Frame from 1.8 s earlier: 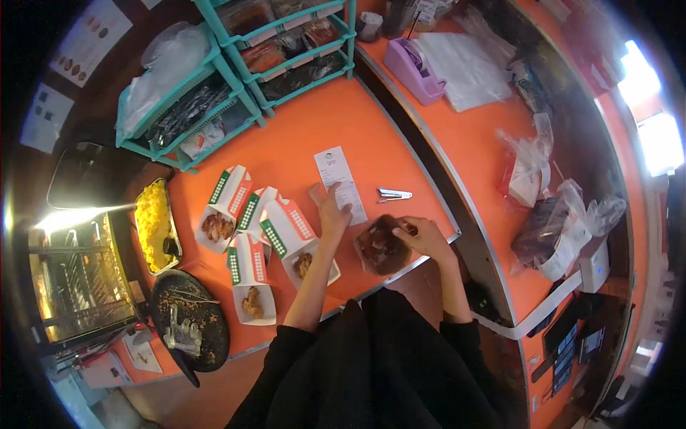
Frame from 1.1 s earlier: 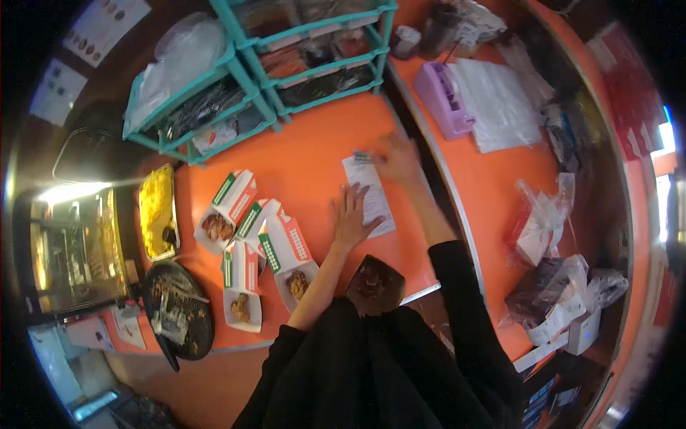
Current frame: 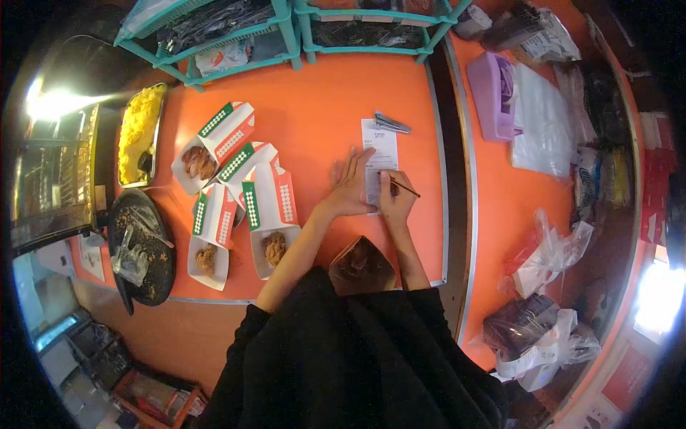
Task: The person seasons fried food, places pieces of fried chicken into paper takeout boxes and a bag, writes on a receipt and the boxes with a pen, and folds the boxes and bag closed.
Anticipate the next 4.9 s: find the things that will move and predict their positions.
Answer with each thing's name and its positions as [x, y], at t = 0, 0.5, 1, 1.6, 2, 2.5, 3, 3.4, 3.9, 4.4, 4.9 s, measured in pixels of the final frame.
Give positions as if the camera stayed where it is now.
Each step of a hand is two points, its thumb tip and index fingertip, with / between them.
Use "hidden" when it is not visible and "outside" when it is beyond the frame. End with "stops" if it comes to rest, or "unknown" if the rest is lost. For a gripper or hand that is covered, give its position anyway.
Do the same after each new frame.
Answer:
brown paper food carton: [362, 268] [362, 268] [362, 268] [362, 268] [362, 268] [362, 268] [362, 268] [362, 268] [366, 266] [390, 251] [390, 251]
thin dark pen: [401, 184] [421, 187] [409, 192] [400, 195] [423, 206] [407, 199] [407, 191] [387, 150] stops
right hand: [384, 173]/[383, 175] [405, 173]/[400, 176] [398, 178]/[393, 180] [387, 180]/[385, 181] [415, 191]/[408, 190] [399, 190]/[394, 189] [403, 194]/[410, 205] [399, 162]/[408, 159] [385, 254]/[390, 246] [405, 91]/[408, 78] outside

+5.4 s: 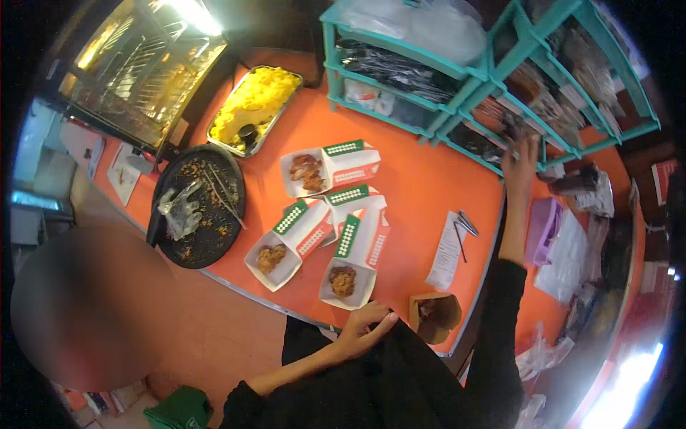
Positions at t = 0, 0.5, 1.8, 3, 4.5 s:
paper takeout box with fried chicken: [288, 243] [288, 243] [273, 284] [378, 281] [368, 280]
paper takeout box with fried chicken: [355, 257] [355, 257] [352, 263] [425, 197] [425, 197]
dark sauce packet: [514, 133] [309, 177] [305, 173] stops
left hand: [395, 316]/[382, 326] [358, 308]/[351, 310] [271, 324]/[269, 318] [394, 321]/[403, 312] [357, 336]/[360, 323]
right hand: [511, 144]/[516, 138] [321, 170]/[325, 164] [365, 259]/[356, 247] [515, 164]/[518, 157] [442, 202]/[437, 195]

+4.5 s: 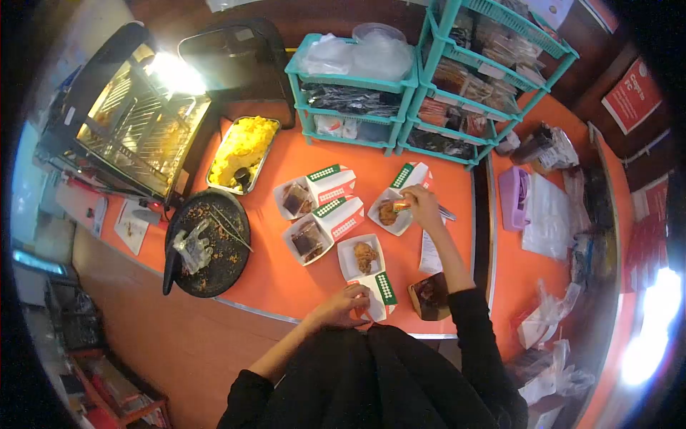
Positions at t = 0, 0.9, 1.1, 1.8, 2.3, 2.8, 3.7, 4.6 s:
paper takeout box with fried chicken: [367, 276] [363, 280] [362, 279] [355, 281] [356, 279] [357, 289] [369, 281] [395, 290]
orange sauce packet: [401, 204] [384, 206] stops
left hand: [366, 322]/[366, 309] [352, 262]/[344, 265] [345, 258]/[343, 264] [344, 301]/[339, 294] [342, 267]/[339, 272] [352, 265]/[352, 261] [386, 296]/[375, 263] [411, 303]/[415, 261]
right hand: [411, 194]/[406, 189] [369, 278]/[387, 269] [369, 273]/[375, 269] [391, 264]/[401, 253] [371, 271]/[374, 277] [372, 262]/[384, 269] [535, 219]/[542, 218] [480, 251]/[477, 249]

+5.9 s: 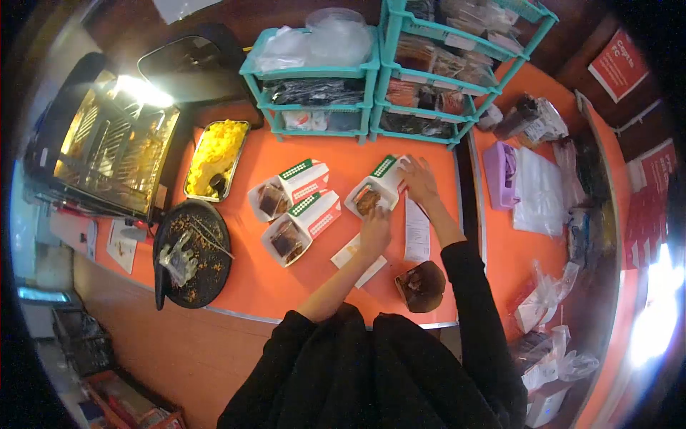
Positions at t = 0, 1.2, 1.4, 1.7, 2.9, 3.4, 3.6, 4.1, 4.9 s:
paper takeout box with fried chicken: [378, 188] [388, 206] [384, 205] [377, 195] [428, 280] [377, 201] stops
long strip of printed labels: [474, 423] [474, 423] [474, 423] [474, 423] [474, 423] [474, 423] [474, 423] [465, 425] outside
left hand: [385, 225]/[386, 213] [387, 187]/[378, 180] [386, 189]/[378, 182] [396, 195]/[396, 178] [427, 309]/[465, 260] [394, 207]/[389, 164] [395, 201]/[385, 160] [430, 421]/[440, 411] outside
right hand: [409, 181]/[400, 170] [385, 172]/[389, 181] [383, 171]/[384, 176] [458, 177]/[463, 175] [430, 273]/[427, 274] [459, 400]/[463, 403] outside outside outside

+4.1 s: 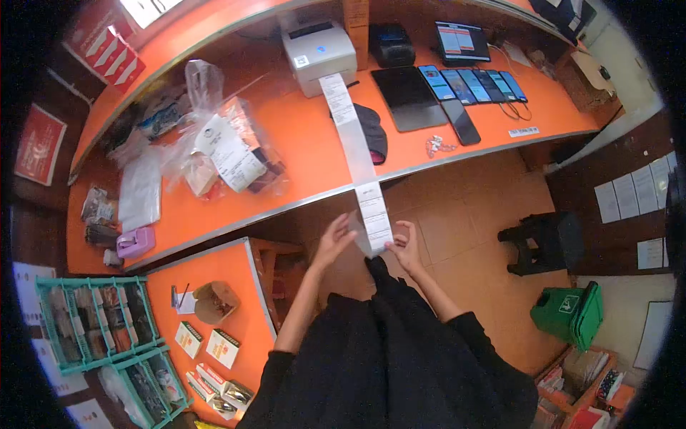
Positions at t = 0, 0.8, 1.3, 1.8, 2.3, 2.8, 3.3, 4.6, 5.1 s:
long strip of printed labels: [361, 166] [370, 172] [376, 178] [380, 190] [384, 192] [384, 198] [389, 206] [340, 199] [340, 199]
small white sticker label: hidden hidden hidden hidden [436, 252] [448, 161] [442, 156] [185, 347] [164, 336]
left hand: [350, 233]/[342, 217] [396, 223]/[391, 201] [403, 241]/[404, 219] [409, 243]/[403, 213] [418, 267]/[417, 238] [415, 269]/[411, 231] [424, 287]/[409, 235] [233, 359]/[214, 376] [230, 353]/[208, 369]
right hand: [385, 245]/[397, 223] [396, 202]/[393, 187] [411, 221]/[406, 202] [408, 219]/[404, 203] [436, 267]/[430, 248] [412, 243]/[438, 181] [415, 239]/[450, 175] [216, 362]/[188, 348] [180, 348]/[164, 342]

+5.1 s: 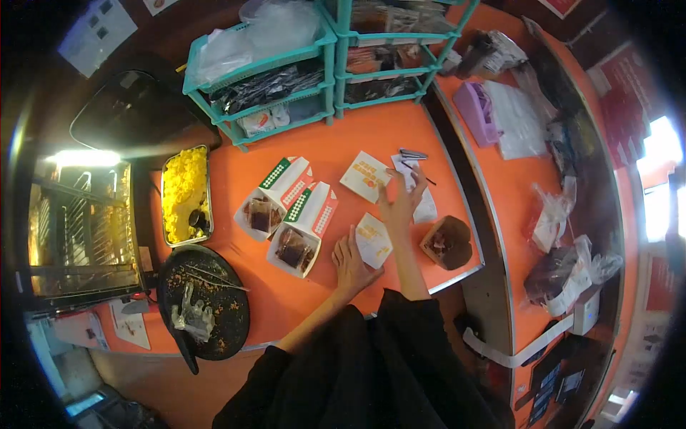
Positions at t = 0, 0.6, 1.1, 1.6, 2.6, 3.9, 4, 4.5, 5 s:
paper takeout box with glazed chicken: [273, 197] [273, 197] [273, 197] [273, 197] [273, 197] [292, 217] [293, 232] [285, 229] [286, 239]
paper takeout box with dark chicken: [302, 228] [302, 228] [300, 232] [324, 271] [344, 303] [328, 289] stops
left hand: [382, 264]/[350, 227] [374, 194]/[343, 164] [333, 225]/[322, 196] [346, 297]/[347, 289] [328, 293]/[323, 283] [317, 233]/[317, 222] [308, 258]/[310, 253] [276, 230]/[269, 234] [258, 225]/[269, 231]
right hand: [381, 187]/[396, 167] [368, 166]/[387, 149] [385, 196]/[387, 191] [369, 279]/[369, 256] [338, 282]/[353, 277] [363, 276]/[364, 265] [343, 272]/[342, 260] [290, 235]/[307, 222] [275, 220]/[302, 214]

